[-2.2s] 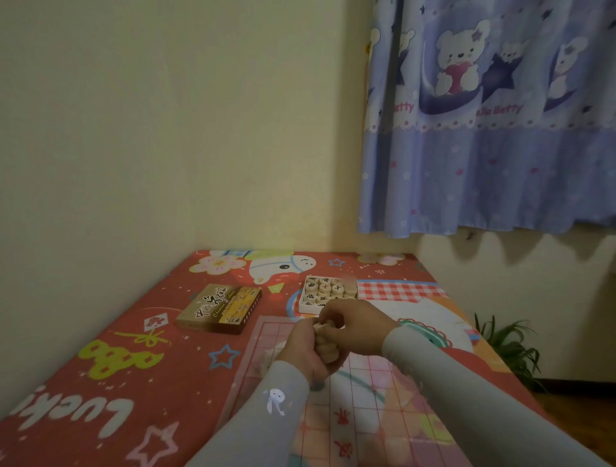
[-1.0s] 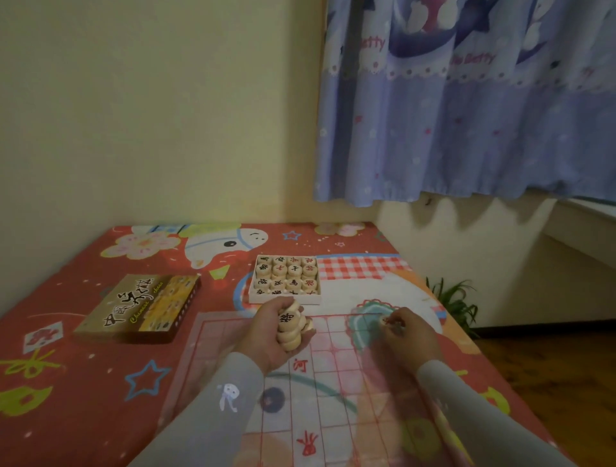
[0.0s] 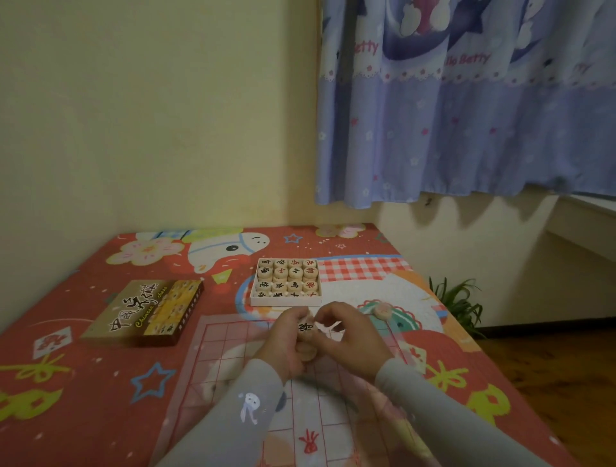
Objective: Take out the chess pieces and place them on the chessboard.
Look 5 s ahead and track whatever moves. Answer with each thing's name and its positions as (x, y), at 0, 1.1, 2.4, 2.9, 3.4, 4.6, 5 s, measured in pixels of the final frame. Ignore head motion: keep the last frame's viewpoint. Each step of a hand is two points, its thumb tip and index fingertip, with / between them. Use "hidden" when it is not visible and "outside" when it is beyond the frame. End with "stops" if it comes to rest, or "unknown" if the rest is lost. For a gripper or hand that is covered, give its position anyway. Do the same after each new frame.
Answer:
black general chess piece: (306, 326) (228, 364) hidden (174, 407) stops
red horse chess piece: hidden (143, 362) (199, 374) (366, 328) (392, 325) stops
red soldier chess piece: hidden hidden hidden (259, 372) (282, 365) (278, 354) (342, 328)
stack of wooden chess pieces: (306, 345) (146, 360) (203, 363) (262, 356) (287, 350) (264, 351) (260, 344)
left hand: (312, 310)/(318, 321) (142, 331)/(128, 352) (210, 335)/(219, 348) (269, 332)/(256, 344) (295, 326)/(286, 341) (259, 322)/(264, 335) (263, 323)/(255, 341)
right hand: (307, 332)/(314, 324) (228, 371)/(230, 366) (191, 383)/(198, 370) (364, 330)/(362, 330) (391, 324)/(394, 325) (273, 361)/(273, 355) (338, 329)/(340, 325)

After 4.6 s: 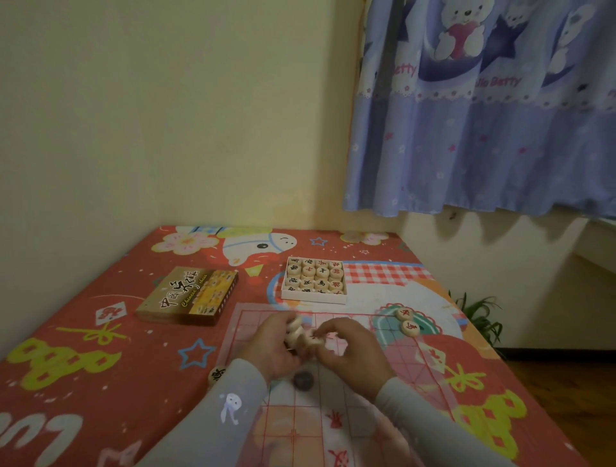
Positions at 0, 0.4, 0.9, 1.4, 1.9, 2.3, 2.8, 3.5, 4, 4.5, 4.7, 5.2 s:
red soldier chess piece: (312, 338) (368, 323) (349, 311) stops
black chariot chess piece: hidden hidden hidden (315, 321) (347, 319) (329, 326) (248, 308) hidden hidden (243, 306) stops
black soldier chess piece: hidden hidden hidden hidden (293, 326) (269, 318) (207, 318) (214, 323) (220, 317) (295, 313) (309, 312) (297, 309)
stack of wooden chess pieces: (296, 336) (295, 329) (293, 325) (310, 339) (292, 338) (270, 328) (207, 327) (212, 331) (215, 329) (230, 333) (237, 332) (239, 332)
left hand: (293, 311)/(297, 322) (297, 311)/(292, 324) (295, 309)/(288, 318) (314, 316)/(328, 322) (294, 333)/(294, 328) (268, 321)/(267, 320) (207, 320)/(205, 318) (214, 317)/(224, 316) (221, 338)/(229, 317) (236, 333)/(236, 317) (242, 335)/(242, 316) (244, 335)/(243, 316)
right hand: (310, 340)/(311, 336) (365, 324)/(366, 320) (350, 310)/(352, 309) (306, 324)/(305, 311) (339, 323)/(343, 304) (324, 329)/(324, 315) (251, 307)/(249, 306) (206, 330)/(206, 315) (215, 326)/(215, 310) (282, 315)/(291, 307) (300, 313)/(308, 304) (295, 308)/(297, 306)

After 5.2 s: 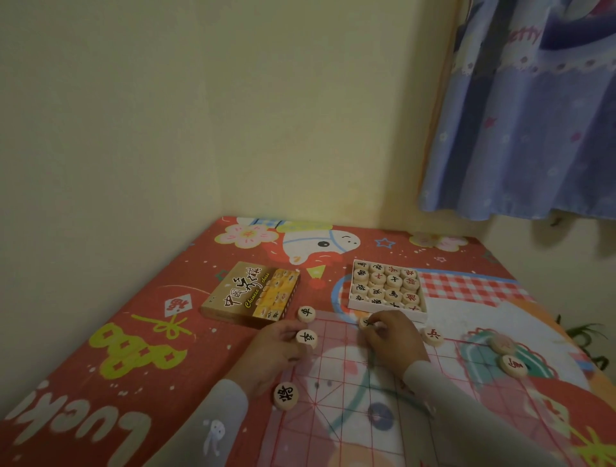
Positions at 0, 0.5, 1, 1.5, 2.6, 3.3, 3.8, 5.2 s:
black soldier chess piece: (306, 338) (335, 350) (385, 354) (363, 359) stops
red elephant chess piece: hidden hidden (325, 367) (318, 362) (489, 384) (591, 412) (554, 368) hidden
left hand: (311, 351)/(310, 328) (339, 378)/(343, 343) (329, 375)/(334, 343) (323, 369)/(326, 343) (473, 399)/(474, 355) (451, 347)/(443, 333) (399, 289)/(393, 285) (371, 276)/(369, 266)
right hand: (366, 323)/(367, 320) (323, 354)/(338, 353) (381, 362)/(382, 344) (361, 360)/(363, 360) (448, 374)/(462, 382) (548, 396)/(553, 390) (517, 356)/(520, 362) (395, 277)/(394, 275)

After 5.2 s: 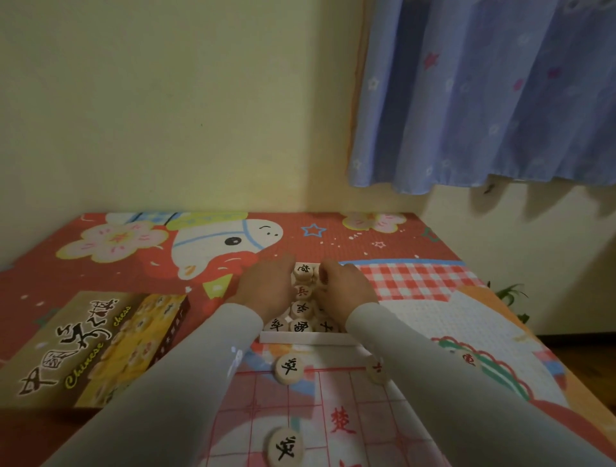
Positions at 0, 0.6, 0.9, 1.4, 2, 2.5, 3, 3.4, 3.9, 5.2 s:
red general chess piece: hidden hidden hidden hidden hidden hidden hidden (329, 439) outside outside
stack of wooden chess pieces: hidden hidden hidden (314, 263) (311, 267) (305, 380) outside outside outside outside
left hand: (294, 286)/(289, 272) (286, 264)/(288, 250) (282, 266)/(288, 253) (304, 269)/(306, 252) (316, 275)/(303, 246) (286, 347)/(306, 363) outside (315, 458)/outside (406, 451)/(426, 463) outside
right hand: (325, 283)/(324, 281) (340, 268)/(344, 262) (343, 272)/(345, 261) (319, 271)/(326, 254) (322, 286)/(327, 259) (315, 415)/(311, 351) outside outside/(325, 403) outside outside

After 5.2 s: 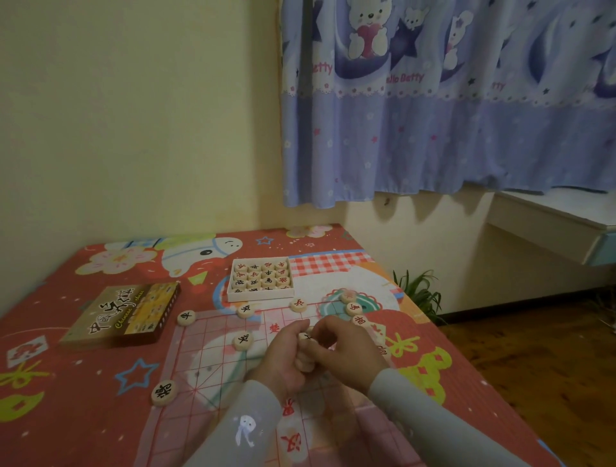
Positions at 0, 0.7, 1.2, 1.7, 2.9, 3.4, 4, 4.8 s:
black advisor chess piece: (306, 339) (306, 330) (264, 346) (215, 365) hidden (171, 368) stops
red cannon chess piece: hidden (257, 342) (190, 341) (130, 352) (189, 358) (296, 326) (310, 361) (357, 433)
red soldier chess piece: hidden hidden hidden hidden hidden (233, 358) (202, 346) (265, 367)
stack of wooden chess pieces: (306, 356) (259, 344) (193, 341) (132, 352) (192, 355) (238, 345) (208, 332) (270, 355)
left hand: (308, 323)/(319, 336) (263, 314)/(273, 322) (194, 310)/(205, 318) (130, 321)/(139, 331) (196, 323)/(211, 333) (241, 320)/(250, 322) (209, 307)/(223, 314) (271, 328)/(280, 332)
right hand: (301, 339)/(310, 337) (300, 332)/(305, 329) (261, 352)/(262, 344) (212, 372)/(213, 364) (175, 360)/(186, 359) (289, 328)/(293, 326) (306, 367)/(309, 362) (355, 447)/(366, 440)

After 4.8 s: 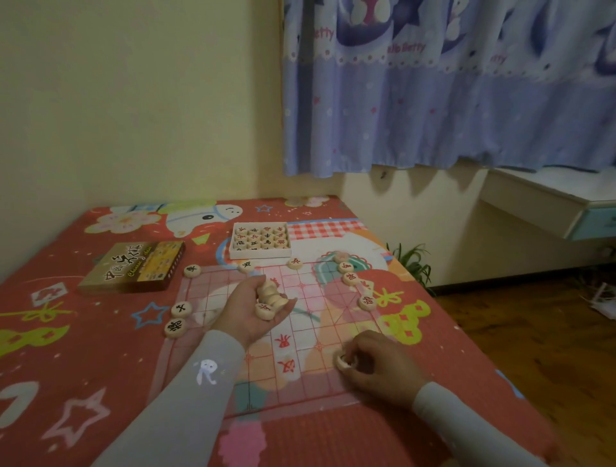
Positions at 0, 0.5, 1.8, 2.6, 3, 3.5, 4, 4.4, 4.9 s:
red soldier chess piece: (265, 310) (283, 312) (298, 280) hidden hidden (299, 281) stops
red advisor chess piece: hidden hidden hidden (289, 286) (302, 288) (370, 296) (362, 289) hidden hidden
black elephant chess piece: hidden hidden hidden hidden hidden hidden (288, 289) (298, 293) (316, 289)
stack of wooden chess pieces: (269, 299) (285, 300) (252, 296) (256, 308) (258, 302) (285, 300) (288, 295) (296, 298) (274, 295)
left hand: (271, 275)/(278, 281) (285, 278)/(299, 288) (253, 276)/(262, 284) (264, 297)/(269, 289) (271, 293)/(268, 288) (293, 295)/(292, 285) (301, 298)/(297, 278) (307, 302)/(303, 275) (285, 303)/(286, 276)
right hand: (340, 367)/(350, 364) (288, 317)/(292, 309) (295, 279)/(297, 279) (284, 294)/(282, 273) (300, 294)/(295, 276) (363, 303)/(368, 298) (354, 288)/(357, 287) (310, 277)/(318, 281) (310, 294)/(314, 274)

